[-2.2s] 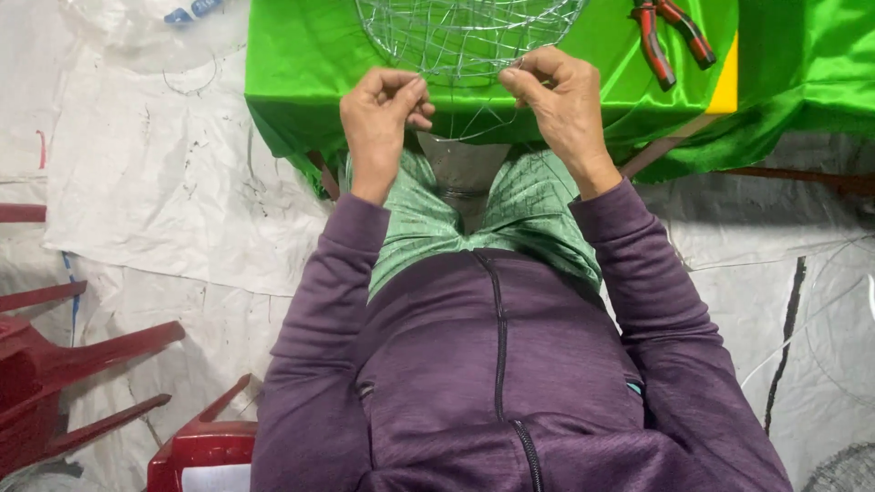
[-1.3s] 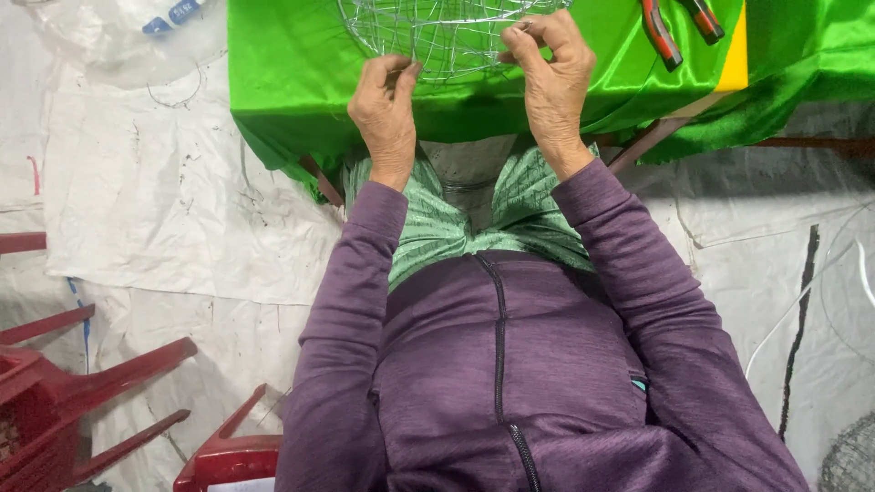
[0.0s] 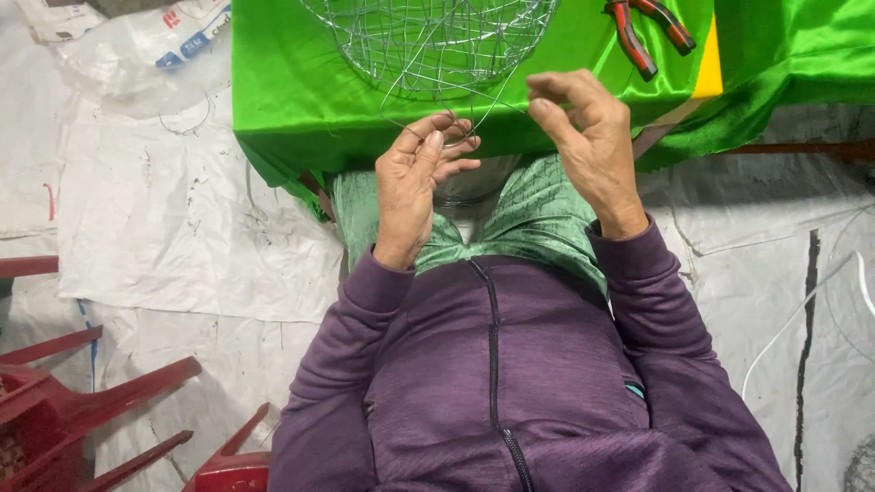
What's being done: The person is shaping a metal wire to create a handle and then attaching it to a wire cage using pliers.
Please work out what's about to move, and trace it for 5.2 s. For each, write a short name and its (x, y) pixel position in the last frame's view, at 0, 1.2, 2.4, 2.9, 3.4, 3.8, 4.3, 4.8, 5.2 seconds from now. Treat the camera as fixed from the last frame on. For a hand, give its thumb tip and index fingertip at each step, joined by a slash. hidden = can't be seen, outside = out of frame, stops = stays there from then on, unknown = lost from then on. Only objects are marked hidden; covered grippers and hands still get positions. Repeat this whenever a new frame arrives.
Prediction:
thin bent metal wire: (454, 131) (445, 136) (446, 128) (470, 113) (500, 129) (488, 128) (498, 142) (488, 186) (503, 224)
left hand: (437, 136)/(450, 115) (417, 135)/(419, 116) (414, 126)/(406, 73) (423, 140)/(408, 97) (448, 164)/(445, 146) (449, 140)/(436, 136) (459, 166)/(456, 147) (462, 201)/(474, 197) (486, 209)/(485, 236)
right hand: (534, 104)/(530, 85) (518, 139)/(512, 122) (570, 97)/(557, 81) (567, 84)/(557, 71) (549, 78)/(543, 78) (535, 80)/(524, 83) (506, 126)/(491, 125) (512, 160)/(508, 162) (566, 137)/(556, 139)

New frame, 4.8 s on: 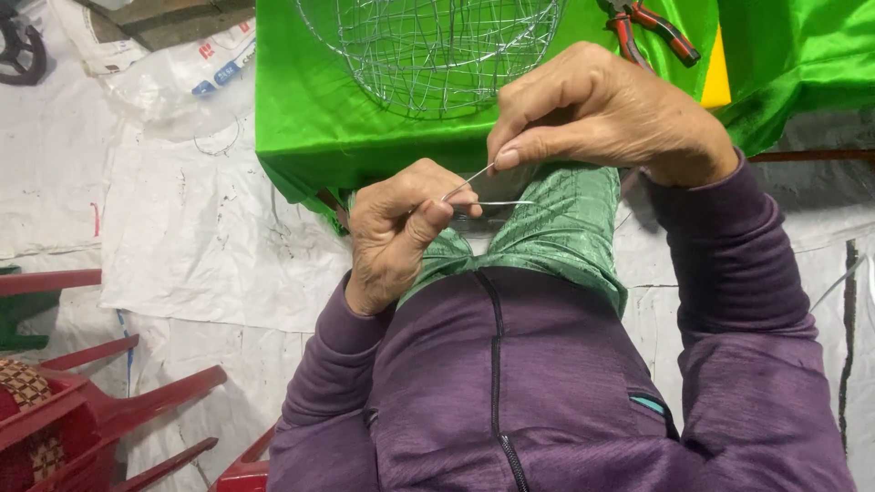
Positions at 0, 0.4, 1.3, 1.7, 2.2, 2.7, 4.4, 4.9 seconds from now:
thin bent metal wire: (479, 194) (496, 229) (490, 190) (486, 184) (481, 183) (512, 198) (497, 185) (483, 186)
left hand: (453, 208)/(466, 204) (480, 215)/(482, 241) (477, 183)/(480, 186) (469, 177)/(473, 178) (465, 179)/(470, 175) (499, 179)/(516, 169) (487, 184)/(482, 183) (474, 187)/(474, 185)
right hand: (500, 168)/(498, 171) (552, 145)/(544, 148) unknown

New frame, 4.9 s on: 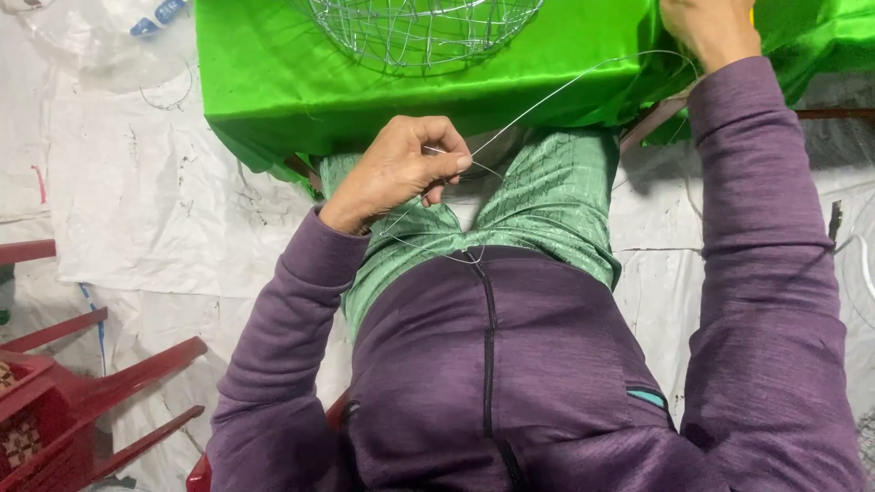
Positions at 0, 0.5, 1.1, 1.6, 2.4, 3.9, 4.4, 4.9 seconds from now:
thin bent metal wire: (476, 161) (480, 155) (465, 160) (457, 170) (461, 170) (465, 187) (469, 180) (474, 172)
red and black pliers: hidden (763, 37) (557, 173) (532, 189) (522, 188) (537, 196) (590, 108) outside
left hand: (466, 162)/(466, 160) (468, 158)/(467, 155) (451, 167)/(452, 153) (442, 181)/(442, 165) (444, 181)/(444, 170) (455, 196)/(450, 190) (454, 190)/(444, 183) (459, 183)/(446, 178)

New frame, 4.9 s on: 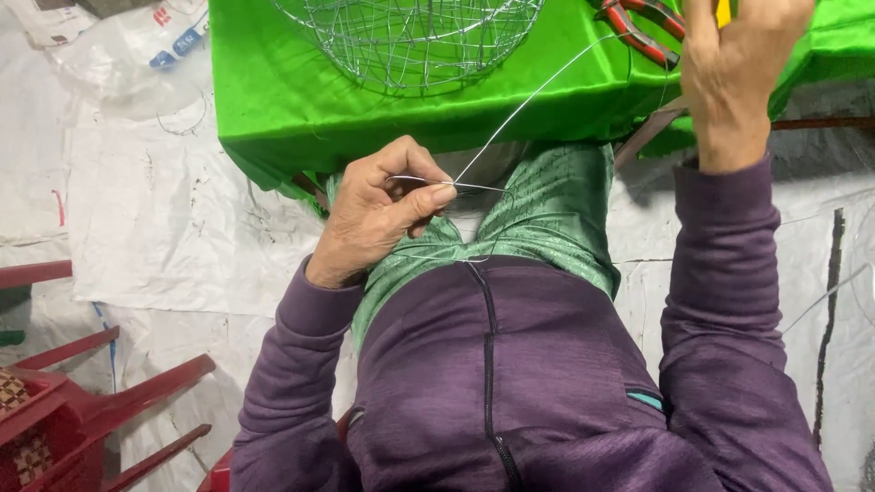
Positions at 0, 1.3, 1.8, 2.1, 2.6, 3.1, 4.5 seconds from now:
thin bent metal wire: (465, 186) (466, 173) (440, 134) (445, 134) (450, 128) (463, 117) (448, 114)
left hand: (451, 196)/(439, 191) (425, 161)/(404, 146) (367, 121)/(341, 117) (381, 129)/(357, 122) (386, 118)/(382, 95) (407, 126)/(397, 108) (367, 121)/(353, 103)

